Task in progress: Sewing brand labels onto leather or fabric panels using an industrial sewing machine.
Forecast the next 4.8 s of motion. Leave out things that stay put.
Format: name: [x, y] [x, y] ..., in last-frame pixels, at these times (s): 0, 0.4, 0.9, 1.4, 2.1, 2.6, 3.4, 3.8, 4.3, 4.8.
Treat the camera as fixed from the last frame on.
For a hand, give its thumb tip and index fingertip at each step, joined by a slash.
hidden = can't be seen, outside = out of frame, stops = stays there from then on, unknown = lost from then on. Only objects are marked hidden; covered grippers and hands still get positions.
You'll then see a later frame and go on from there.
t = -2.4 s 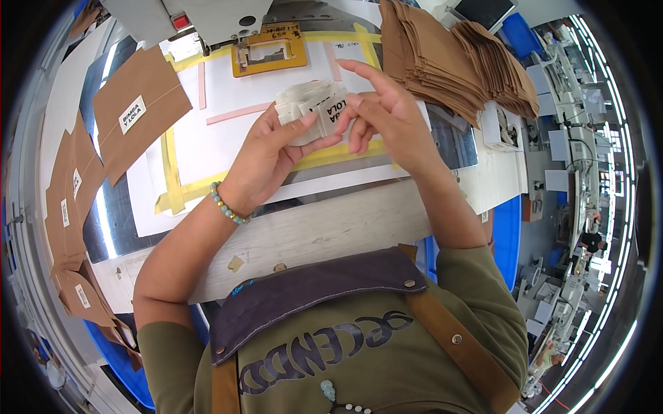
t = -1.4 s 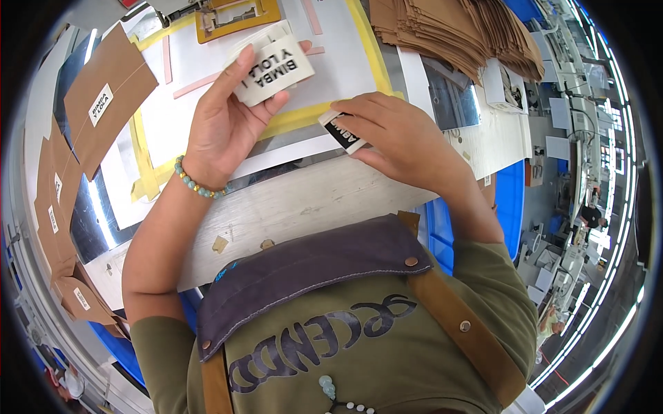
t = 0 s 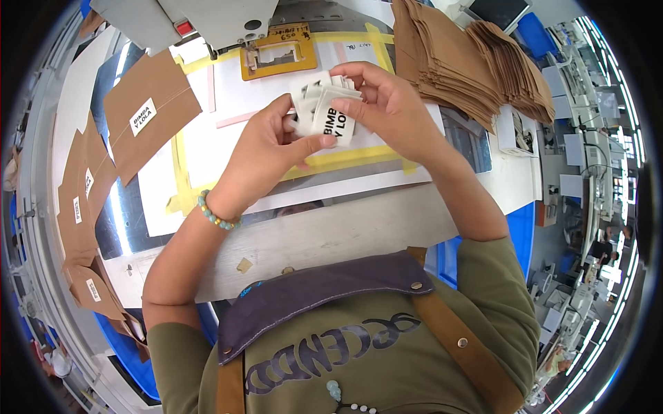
stack of white BIMBA Y LOLA labels: [325, 110] [295, 149] [282, 148] [280, 152] [281, 156] [281, 156] [281, 156] [281, 156] [290, 159] [289, 161]
white brand label with black back: hidden hidden [277, 121] [271, 121] [238, 99] [303, 100] [238, 116] [257, 120] [295, 161] [295, 161]
white brand label: hidden hidden hidden hidden hidden hidden [336, 112] [300, 152] hidden hidden
left hand: [335, 140]/[318, 119] [291, 160]/[296, 134] [279, 163]/[269, 132] [247, 115]/[248, 115] [222, 100]/[218, 98] [274, 128]/[279, 81] [221, 130]/[223, 125] [226, 125]/[233, 109] [289, 187]/[278, 130] [285, 186]/[279, 132]
right hand: [329, 119]/[319, 83] [326, 146]/[326, 106] [302, 179]/[288, 114] [298, 176]/[290, 124] [300, 169]/[291, 120] [289, 110]/[277, 93] [331, 106]/[324, 110] [306, 137]/[296, 128] [308, 180]/[290, 122] [315, 171]/[291, 156]

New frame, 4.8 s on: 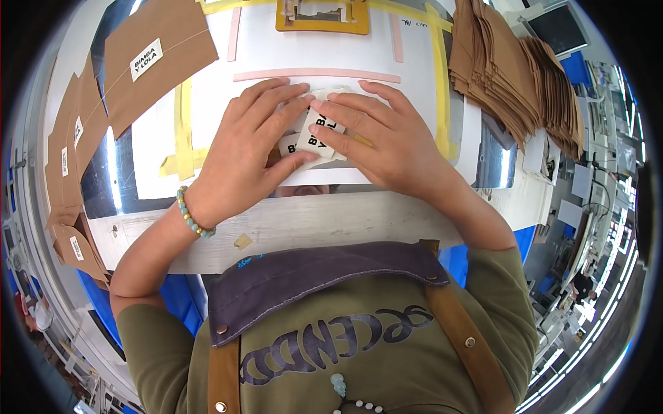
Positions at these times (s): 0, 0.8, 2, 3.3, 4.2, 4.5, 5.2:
stack of white BIMBA Y LOLA labels: [315, 135] [326, 129] [319, 118] [316, 123] stops
white brand label with black back: [322, 136] [332, 119] [327, 123] hidden hidden hidden hidden
white BIMBA Y LOLA label: hidden hidden [287, 162] [323, 135] stops
left hand: [303, 160]/[310, 98] [298, 165]/[317, 119] [271, 173]/[267, 99] [291, 153]/[303, 79] outside/[463, 367] outside [167, 69]/[172, 29]
right hand: [341, 150]/[319, 129] [334, 153]/[348, 133] [339, 144]/[343, 122] [322, 160]/[319, 87] [515, 114]/[513, 76] [512, 68]/[512, 52] [508, 79]/[507, 68]

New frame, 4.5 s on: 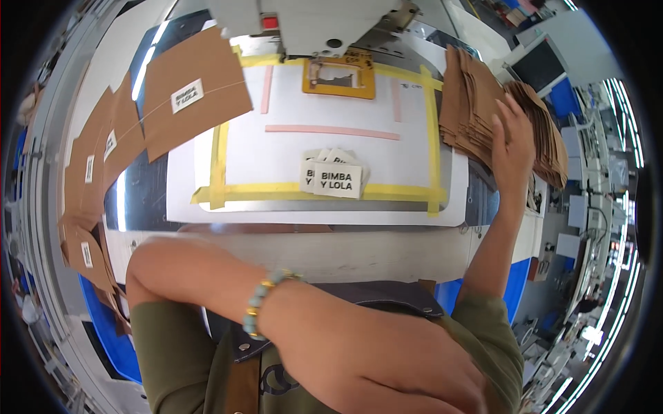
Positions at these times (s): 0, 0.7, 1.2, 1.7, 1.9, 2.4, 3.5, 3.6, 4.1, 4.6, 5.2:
brown leather panel: hidden [489, 103] [492, 102] [468, 105] [420, 91] [359, 88] [333, 90] [336, 90] [339, 93] stops
left hand: outside [205, 104]/[213, 69] [242, 134]/[259, 107] [307, 159]/[334, 135] [321, 148]/[342, 129] [289, 162]/[309, 119] [270, 160]/[281, 115] [269, 159]/[280, 113] [270, 150]/[278, 107] [270, 142]/[271, 89] [268, 150]/[279, 112]
right hand: [495, 119]/[496, 105] [493, 129]/[493, 120] [507, 106]/[505, 101] [427, 124]/[424, 117] [374, 135]/[374, 133] [375, 141]/[378, 121] [376, 169]/[378, 121] [384, 164]/[388, 116] [388, 159]/[395, 114] [391, 165]/[389, 127] [389, 163]/[388, 129]

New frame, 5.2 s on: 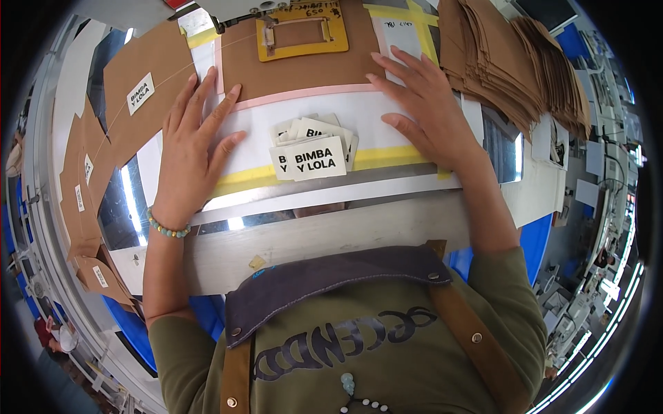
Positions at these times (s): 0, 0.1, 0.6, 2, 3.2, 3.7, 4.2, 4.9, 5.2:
white BIMBA Y LOLA label: [315, 159] [315, 159] [316, 158] [297, 34] [296, 37] [295, 28] [296, 19] [274, 29] [261, 36]
brown leather panel: [298, 54] [297, 57] [299, 56] [301, 54] [295, 57] [294, 48] [292, 40] [278, 50] [268, 58]
left hand: [237, 133]/[238, 89] [237, 133]/[237, 90] [235, 131]/[230, 85] [273, 88]/[280, 45] [253, 81]/[253, 46] [240, 85]/[242, 49] [230, 84]/[232, 48] [254, 72]/[264, 39] [253, 73]/[268, 47]
right hand: [381, 119]/[372, 79] [373, 138]/[363, 97] [339, 173]/[327, 147] [324, 56]/[320, 37] [303, 66]/[290, 48] [301, 57]/[291, 39] [328, 43]/[319, 27] [401, 6]/outside [399, 8]/[394, 2]

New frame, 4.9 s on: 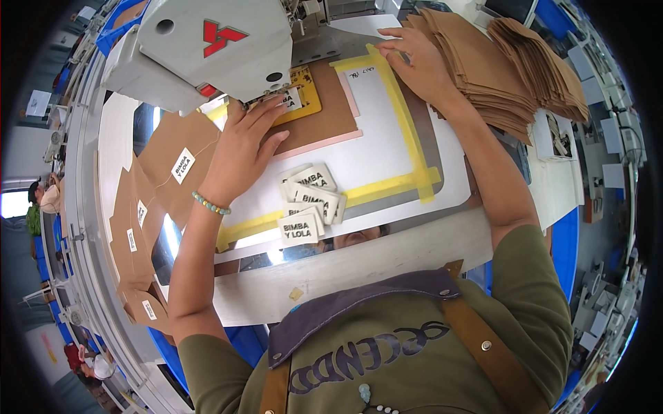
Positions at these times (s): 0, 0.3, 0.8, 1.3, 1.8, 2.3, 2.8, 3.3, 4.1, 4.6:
stack of white BIMBA Y LOLA labels: [310, 203] [310, 203] [310, 203] [310, 203] [310, 203] [310, 203] [310, 203] [326, 228] [337, 185] [337, 185]
white BIMBA Y LOLA label: [286, 100] [277, 109] [277, 108] [275, 97] [281, 99] [281, 99] [257, 131] [194, 155] stops
brown leather panel: [294, 114] [288, 121] [288, 123] [284, 109] [280, 111] [297, 112] [259, 130] [198, 154] stops
small bunch of white brand labels: [298, 230] [298, 230] [298, 230] [298, 230] [298, 230] [298, 230] [298, 230] [298, 230] [308, 273] [298, 215]
white brand label: hidden hidden hidden hidden hidden hidden [321, 266] [321, 266] [328, 262] [346, 157]
left hand: [278, 135]/[281, 106] [278, 136]/[286, 113] [278, 139]/[285, 116] [267, 125]/[274, 103] [238, 146]/[231, 117] [253, 142]/[251, 119] [214, 175]/[218, 169] [209, 233]/[203, 216] [324, 281]/[324, 263] [323, 221]/[315, 192]
right hand: [385, 53]/[379, 47] [384, 55]/[379, 50] [384, 55]/[379, 50] [384, 58]/[378, 52] [350, 111]/[341, 100] [357, 124]/[351, 105] [386, 129]/[390, 126] [343, 240]/[323, 217] [349, 263]/[340, 262] [378, 159]/[368, 156]

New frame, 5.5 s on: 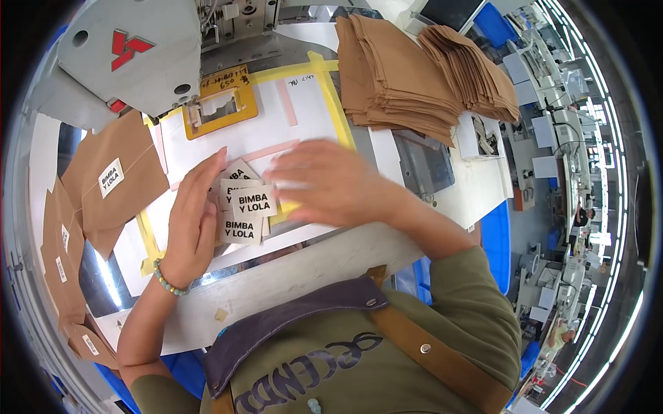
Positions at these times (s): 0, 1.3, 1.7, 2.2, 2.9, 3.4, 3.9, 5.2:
stack of white BIMBA Y LOLA labels: [246, 204] [260, 211] stops
brown leather panel: [399, 60] [393, 61] [399, 55] [378, 56] [366, 62] [454, 13] hidden hidden
brown leather panel: hidden hidden hidden hidden hidden [402, 47] [402, 47] [229, 110]
small bunch of white brand labels: [240, 228] [261, 241] stops
left hand: [212, 209]/[223, 157] [151, 274]/[146, 220] unknown
right hand: [297, 204]/[284, 192] [407, 89]/[406, 82] [435, 54]/[431, 50] [341, 88]/[337, 85] [353, 103]/[337, 88] [496, 20]/[489, 15] outside [293, 154]/[284, 115]

